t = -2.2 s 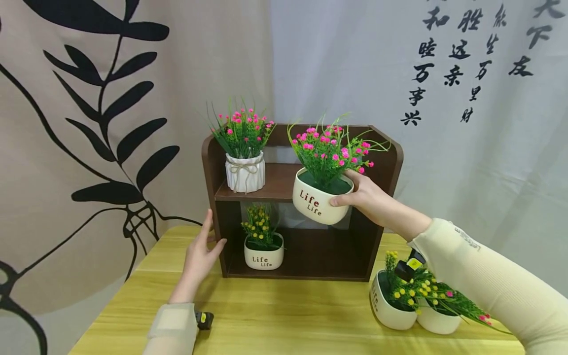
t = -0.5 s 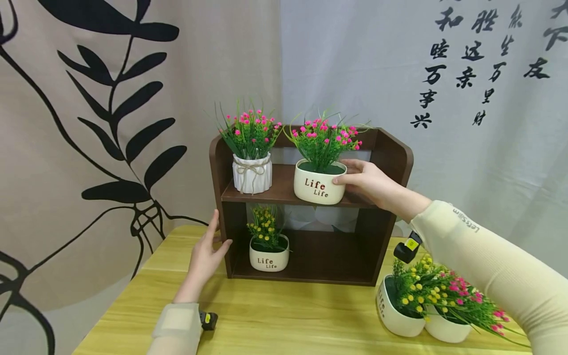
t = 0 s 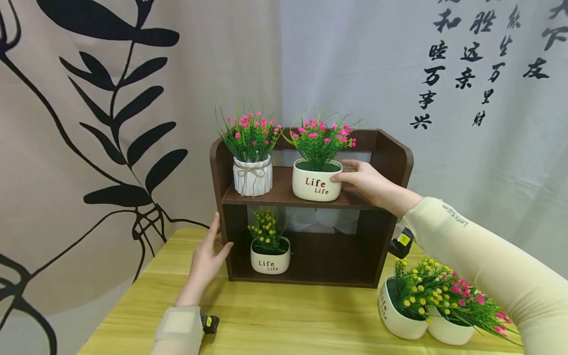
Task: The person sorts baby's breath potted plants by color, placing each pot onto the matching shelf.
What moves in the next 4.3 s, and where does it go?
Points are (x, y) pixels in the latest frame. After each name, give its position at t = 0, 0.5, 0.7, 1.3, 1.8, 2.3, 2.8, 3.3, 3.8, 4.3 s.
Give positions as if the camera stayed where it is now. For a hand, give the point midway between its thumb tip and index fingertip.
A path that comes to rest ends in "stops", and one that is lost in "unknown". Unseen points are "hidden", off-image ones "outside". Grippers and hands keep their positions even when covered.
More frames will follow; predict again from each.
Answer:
pink baby's breath in cream Life pot: (317, 166) (312, 164) (310, 163) (306, 163) stops
right hand: (331, 169) (324, 167) (322, 167) (318, 166) (325, 166) (347, 206) (355, 290) (374, 322) (411, 331) (422, 321)

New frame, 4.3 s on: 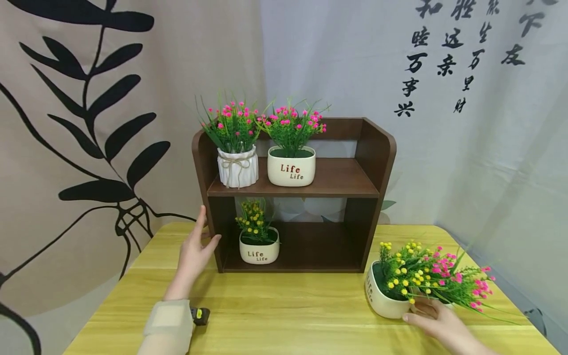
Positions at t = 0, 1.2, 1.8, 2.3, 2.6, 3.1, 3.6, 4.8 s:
yellow baby's breath in cream Life pot: (394, 281) (387, 275) (386, 274) (383, 276) (382, 274) (379, 271) (375, 265) (332, 271)
right hand: (405, 303) (388, 290) (386, 284) (381, 288) (384, 290) (379, 282) (371, 269) (332, 283)

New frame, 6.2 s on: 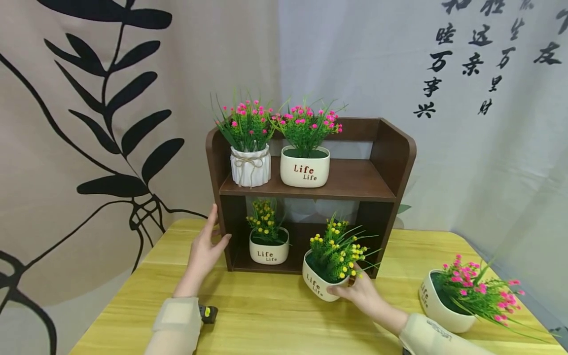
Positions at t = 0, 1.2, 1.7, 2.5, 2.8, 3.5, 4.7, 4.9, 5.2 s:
yellow baby's breath in cream Life pot: (329, 261) (325, 252) (325, 250) (326, 242) (325, 239) stops
right hand: (329, 272) (321, 264) (323, 260) (333, 250) (334, 247) (331, 244) (360, 272) (369, 281) (384, 295)

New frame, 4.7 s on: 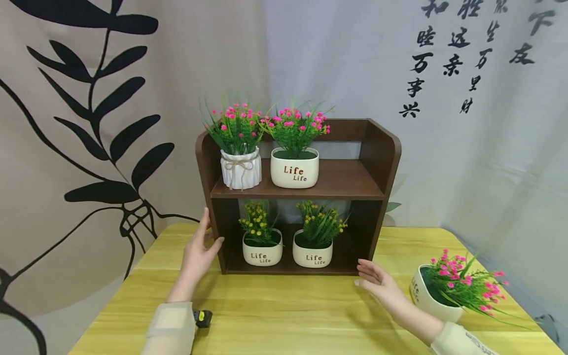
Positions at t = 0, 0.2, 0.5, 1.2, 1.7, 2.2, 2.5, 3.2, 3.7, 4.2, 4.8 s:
pink baby's breath in cream Life pot: (445, 289) (445, 289) (445, 289) (445, 289) (445, 289) (440, 287) (437, 286) (423, 278) (402, 265) (390, 260) (381, 240)
right hand: (352, 270) (361, 277) (376, 291) (413, 306) (445, 311) unknown

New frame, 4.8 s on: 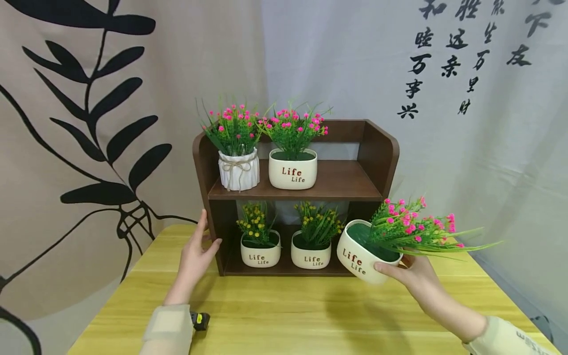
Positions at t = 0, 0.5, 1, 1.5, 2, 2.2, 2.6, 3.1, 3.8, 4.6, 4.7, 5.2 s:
pink baby's breath in cream Life pot: (379, 242) (376, 228) (372, 210) (369, 193) (366, 183) (363, 178) (359, 173) (357, 167) (355, 165) (355, 159) stops
right hand: (374, 254) (371, 236) (367, 215) (365, 199) (361, 190) (359, 186) (357, 176) (367, 170) (364, 176) (365, 170) stops

